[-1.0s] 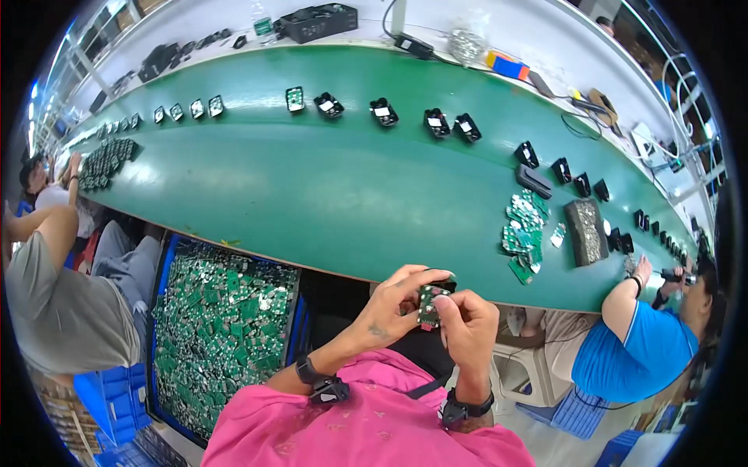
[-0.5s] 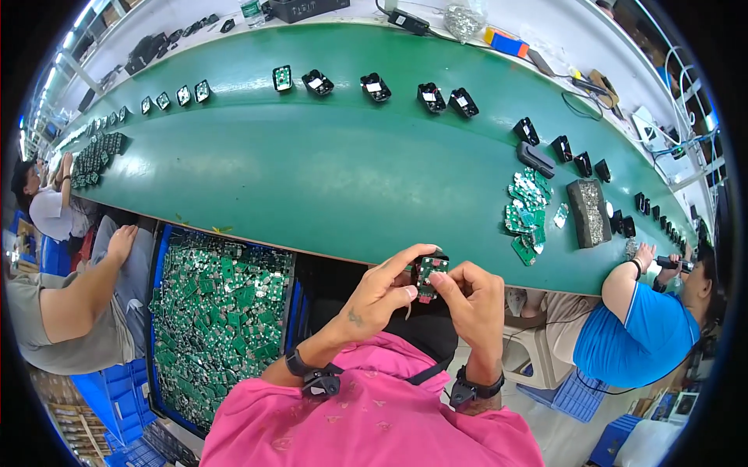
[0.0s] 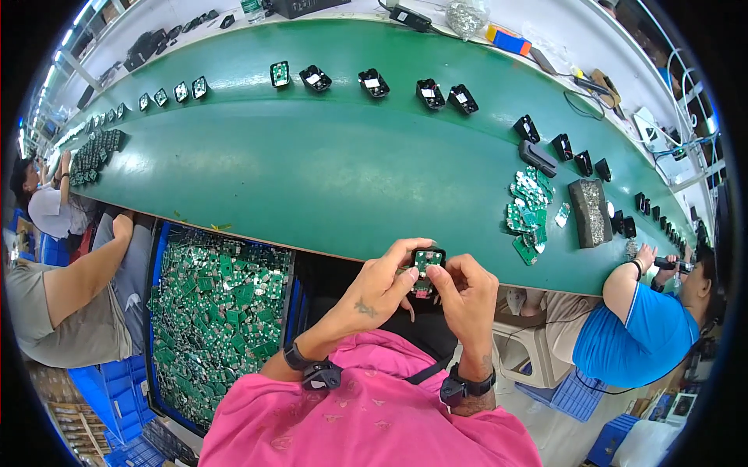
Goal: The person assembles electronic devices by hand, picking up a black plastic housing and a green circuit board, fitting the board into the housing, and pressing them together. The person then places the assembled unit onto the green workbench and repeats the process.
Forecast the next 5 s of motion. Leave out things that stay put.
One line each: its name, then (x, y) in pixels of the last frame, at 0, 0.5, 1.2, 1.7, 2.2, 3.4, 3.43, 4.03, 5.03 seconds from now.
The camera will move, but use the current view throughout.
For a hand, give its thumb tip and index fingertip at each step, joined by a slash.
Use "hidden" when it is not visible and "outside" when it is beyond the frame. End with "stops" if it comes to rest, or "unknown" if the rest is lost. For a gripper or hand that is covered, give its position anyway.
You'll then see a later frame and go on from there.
black plastic housing: (428, 267) (426, 264) (287, 131) (255, 76) stops
green circuit board: (427, 269) (425, 264) (286, 131) (255, 75) stops
black plastic housing: (314, 78) (314, 78) (314, 78) (314, 78) (301, 72) (446, 252) (446, 252) (448, 251) (450, 245)
left hand: (415, 270)/(427, 242) (416, 270)/(427, 242) (280, 129)/(279, 115) (232, 85)/(224, 80) (305, 93)/(284, 70) (439, 297)/(446, 244) (439, 299)/(447, 246) (440, 280)/(452, 236) (430, 276)/(452, 225)
right hand: (433, 266)/(444, 273) (431, 259)/(434, 244) (375, 213)/(377, 198) (382, 229)/(381, 224) (510, 221)/(520, 219) (471, 279)/(469, 271) (471, 280)/(469, 271) (464, 287)/(460, 272) (454, 280)/(457, 279)

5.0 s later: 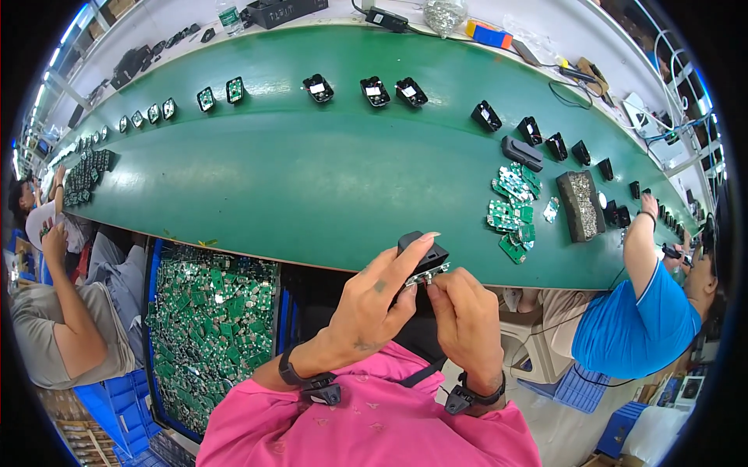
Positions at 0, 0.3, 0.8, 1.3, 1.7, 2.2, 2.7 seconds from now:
black plastic housing: (424, 255) (424, 255) (427, 261) (423, 261) (415, 270) (428, 271) (415, 273)
green circuit board: (427, 276) (426, 278) (430, 282) (423, 276) (421, 281) (424, 295) (413, 281)
left hand: (409, 285)/(425, 233) (407, 290)/(422, 234) (407, 292)/(441, 244) (414, 295)/(419, 240) (418, 296)/(421, 241) (412, 288)/(426, 242) (399, 293)/(408, 249)
right hand: (434, 287)/(437, 287) (433, 290)/(436, 289) (434, 290)/(436, 290) (441, 278)/(442, 278) (433, 280)/(434, 281) (427, 292)/(433, 302) (425, 274)/(428, 287)

